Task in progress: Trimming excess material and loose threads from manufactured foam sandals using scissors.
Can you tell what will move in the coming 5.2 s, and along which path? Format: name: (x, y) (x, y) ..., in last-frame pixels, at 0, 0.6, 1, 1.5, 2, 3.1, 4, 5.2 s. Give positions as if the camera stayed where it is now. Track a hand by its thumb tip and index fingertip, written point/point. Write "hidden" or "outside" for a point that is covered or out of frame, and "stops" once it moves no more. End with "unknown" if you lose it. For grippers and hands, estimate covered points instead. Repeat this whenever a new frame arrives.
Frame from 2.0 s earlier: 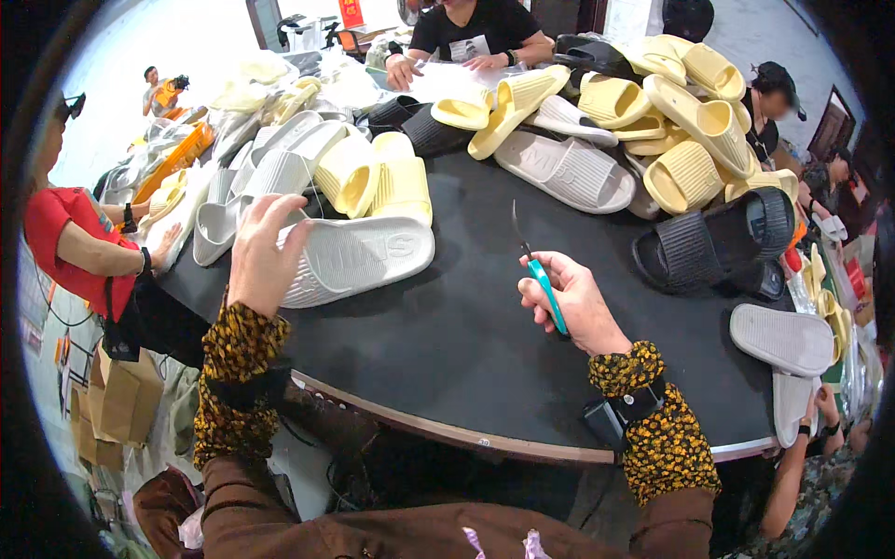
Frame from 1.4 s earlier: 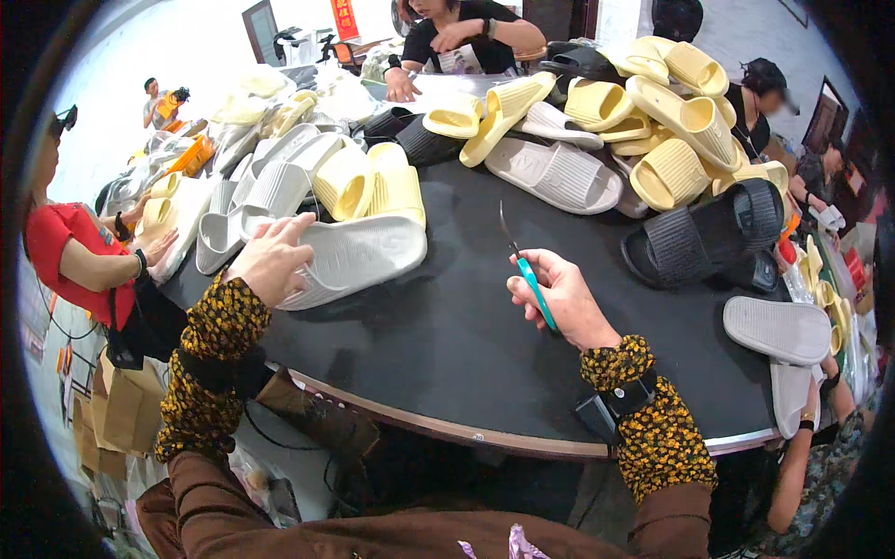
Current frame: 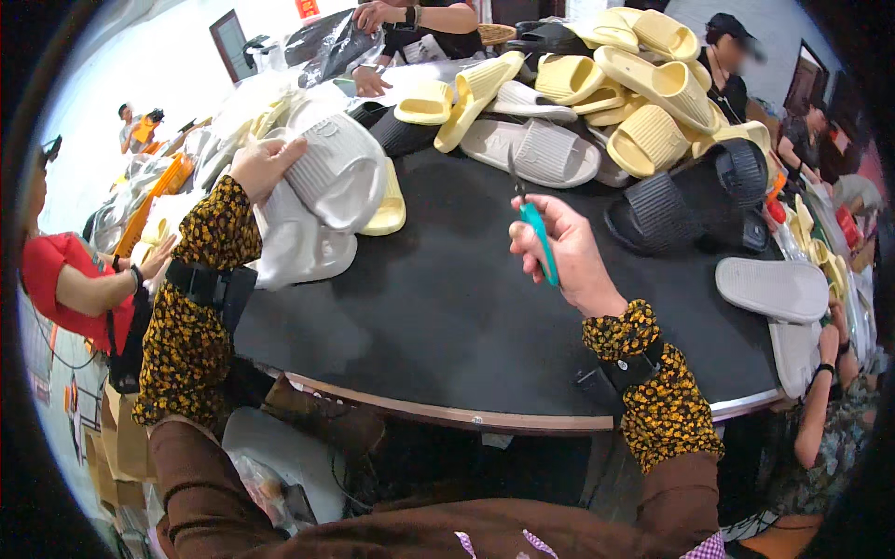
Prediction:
teal-handled scissors: (531, 218) (597, 195) (585, 201) (557, 217) (552, 227) (551, 231) stops
pair of light grey foam sandals: (316, 193) (501, 238) (502, 217) (461, 148) (461, 165) (476, 176) (476, 217) (473, 221)
left hand: (302, 144)/(294, 162) (477, 192)/(480, 201) (473, 207)/(486, 196) (451, 191)/(434, 150) (449, 185)/(427, 158) (448, 186)/(441, 162) (463, 204)/(453, 198) (422, 176)/(425, 188)
right hand: (512, 231)/(511, 211) (585, 195)/(580, 182) (570, 202)/(572, 190) (545, 235)/(562, 198) (548, 247)/(558, 215) (550, 248)/(558, 222) (556, 244)/(564, 222) (558, 246)/(564, 224)

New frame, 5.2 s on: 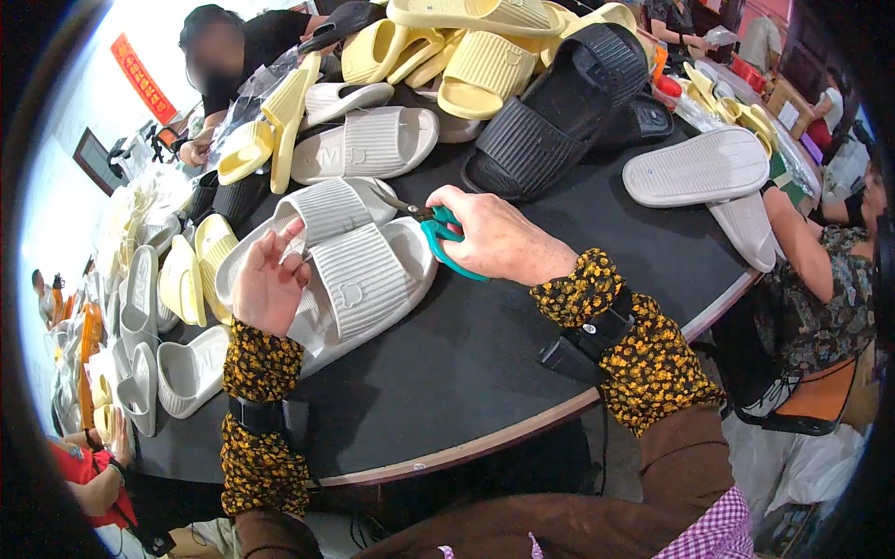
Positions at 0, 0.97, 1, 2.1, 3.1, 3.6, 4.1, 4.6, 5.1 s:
teal-handled scissors: (434, 222) (434, 243) (434, 243) (436, 220) (436, 205) (438, 195) (441, 192) (441, 188) (429, 226)
pair of light grey foam sandals: (336, 257) (324, 254) (324, 253) (346, 250) (344, 244) (344, 242) (345, 237) (353, 246) (278, 246)
left hand: (268, 234)/(275, 245) (252, 236)/(258, 263) (252, 236)/(258, 262) (277, 242)/(275, 275) (283, 254)/(283, 291) (284, 254)/(285, 291) (287, 267)/(282, 304) (277, 247)/(279, 280) (217, 238)/(220, 266)
right hand: (442, 236)/(438, 208) (440, 263)/(435, 232) (441, 261)/(435, 231) (440, 235)/(439, 208) (434, 221)/(434, 191) (434, 212)/(435, 184) (435, 211)/(439, 175) (435, 206)/(438, 177) (434, 246)/(432, 214)

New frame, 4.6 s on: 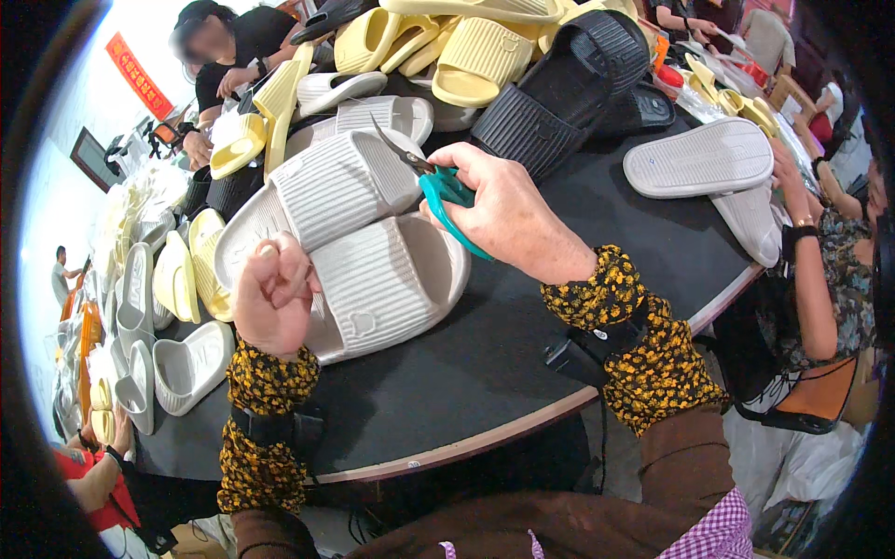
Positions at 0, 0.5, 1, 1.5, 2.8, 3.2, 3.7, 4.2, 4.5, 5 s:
teal-handled scissors: (436, 182) (424, 221) (428, 222) (429, 214) (448, 176) (454, 184) (460, 183) (470, 163) (477, 158) (491, 145)
pair of light grey foam sandals: (344, 243) (269, 244) (274, 234) (278, 229) (296, 222) (288, 226) (292, 222) (302, 221) (321, 224) (378, 264)
left hand: (266, 247)/(269, 281) (206, 238)/(210, 266) (209, 238)/(220, 263) (220, 248)/(225, 283) (216, 259)/(225, 293) (212, 258)/(221, 291) (210, 261)/(226, 291) (221, 256)/(229, 290) (239, 255)/(242, 288) (283, 243)/(294, 261)
right hand: (430, 201)/(433, 169) (430, 243)/(427, 209) (436, 243)/(432, 209) (435, 233)/(432, 203) (442, 192)/(446, 158) (451, 207)/(449, 169) (454, 203)/(451, 172) (462, 186)/(462, 153) (463, 179)/(469, 143) (472, 166)/(481, 122)

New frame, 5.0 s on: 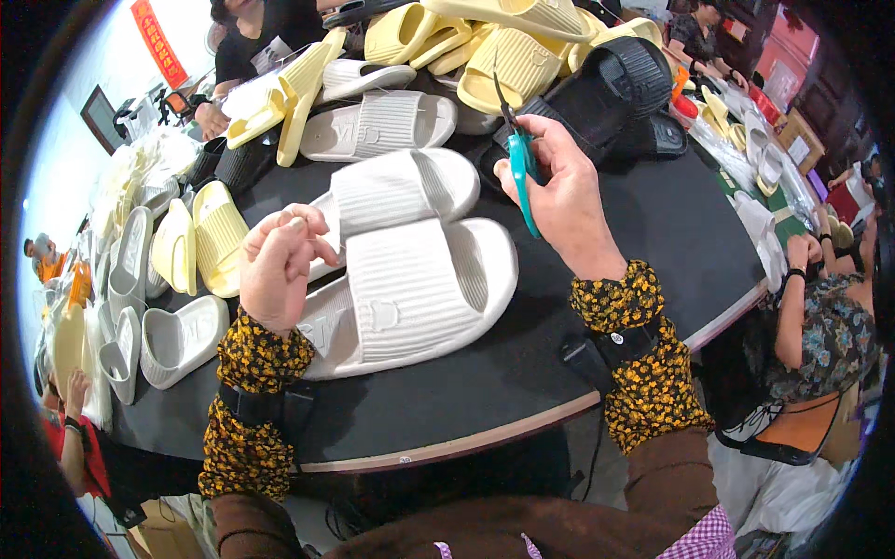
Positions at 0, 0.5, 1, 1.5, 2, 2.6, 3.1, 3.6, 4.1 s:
teal-handled scissors: (519, 151) (499, 168) (485, 174) (490, 167) (480, 165) (483, 162) (510, 147) (540, 135) (577, 134)
pair of light grey foam sandals: (394, 254) (379, 270) (388, 265) (387, 263) (387, 261) (440, 252) (543, 211) (590, 204) (622, 163)
left hand: (299, 221)/(309, 241) (327, 226)/(327, 243) (348, 269)/(346, 241) (342, 262)/(343, 247) (341, 255)/(344, 244) (430, 228)/(428, 214) (507, 198)/(505, 180) (530, 176)/(525, 164) (567, 145)/(570, 143)
right hand: (499, 169)/(512, 127) (490, 185)/(496, 143) (487, 191)/(491, 159) (485, 185)/(494, 149) (472, 183)/(488, 143) (473, 181)/(490, 137) (493, 160)/(518, 121) (514, 141)/(541, 107) (543, 138)/(580, 104)

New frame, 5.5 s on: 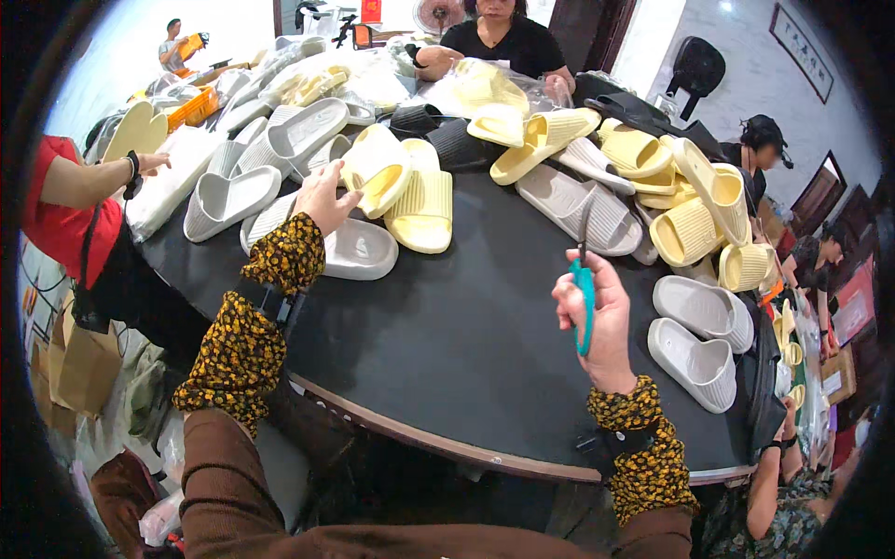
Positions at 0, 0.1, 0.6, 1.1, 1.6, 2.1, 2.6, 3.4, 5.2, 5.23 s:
teal-handled scissors: (583, 279) (572, 287) (609, 292) (659, 292) (649, 293) (638, 292) (634, 286) (613, 292) (591, 308) (591, 308)
pair of yellow foam sandals: (399, 189) (401, 188) (427, 182) (541, 254) (511, 249) (513, 260) (530, 265) (535, 287) (518, 223) (517, 224)
left hand: (355, 194)/(340, 162) (365, 197)/(342, 156) (426, 171)/(402, 130) (573, 291)/(563, 211) (532, 231)/(520, 187) (499, 236)/(496, 209) (526, 250)/(527, 233) (508, 236)/(516, 234) (489, 216)/(490, 202) (489, 216)/(490, 202)
right hand: (566, 285)/(571, 254) (555, 293)/(561, 261) (593, 298)/(601, 266) (647, 289)/(655, 269) (637, 287)/(642, 271) (625, 289)/(633, 272) (622, 287)/(634, 268) (601, 299)/(617, 275) (581, 325)/(595, 297) (582, 324)/(595, 297)

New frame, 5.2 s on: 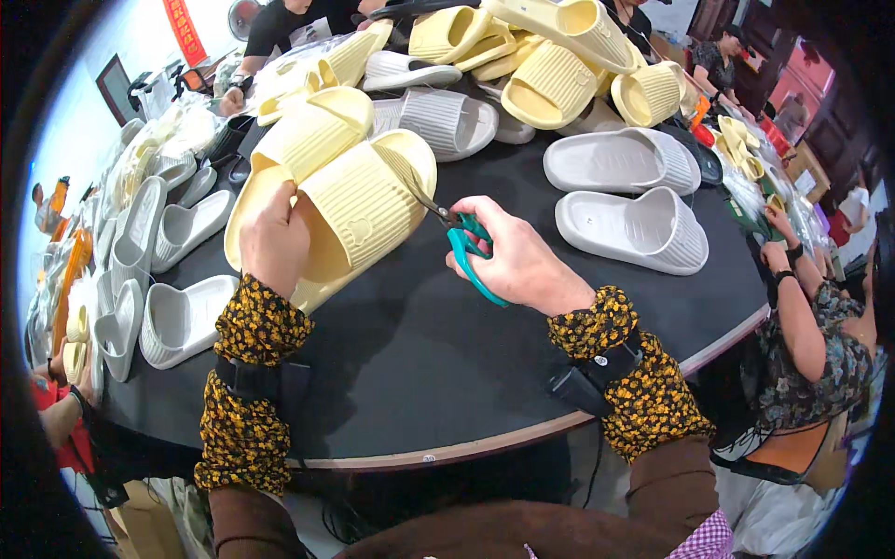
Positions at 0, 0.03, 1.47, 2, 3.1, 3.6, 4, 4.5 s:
teal-handled scissors: (459, 233) (458, 234) (450, 233) (451, 236) (464, 218) (462, 219) (469, 213) (474, 209)
pair of yellow foam sandals: (330, 189) (330, 190) (337, 197) (343, 199) (367, 209) stops
left hand: (298, 201)/(296, 185) (298, 200)/(296, 185) (304, 211)/(305, 185) (301, 213)/(305, 188) (317, 221)/(326, 200) (328, 222)/(335, 207) stops
right hand: (454, 259)/(458, 217) (454, 257)/(459, 217) (453, 249)/(458, 215) (456, 253)/(462, 220) (464, 232)/(473, 205) (468, 232)/(476, 207) (470, 223)/(480, 199) (471, 218)/(485, 194)

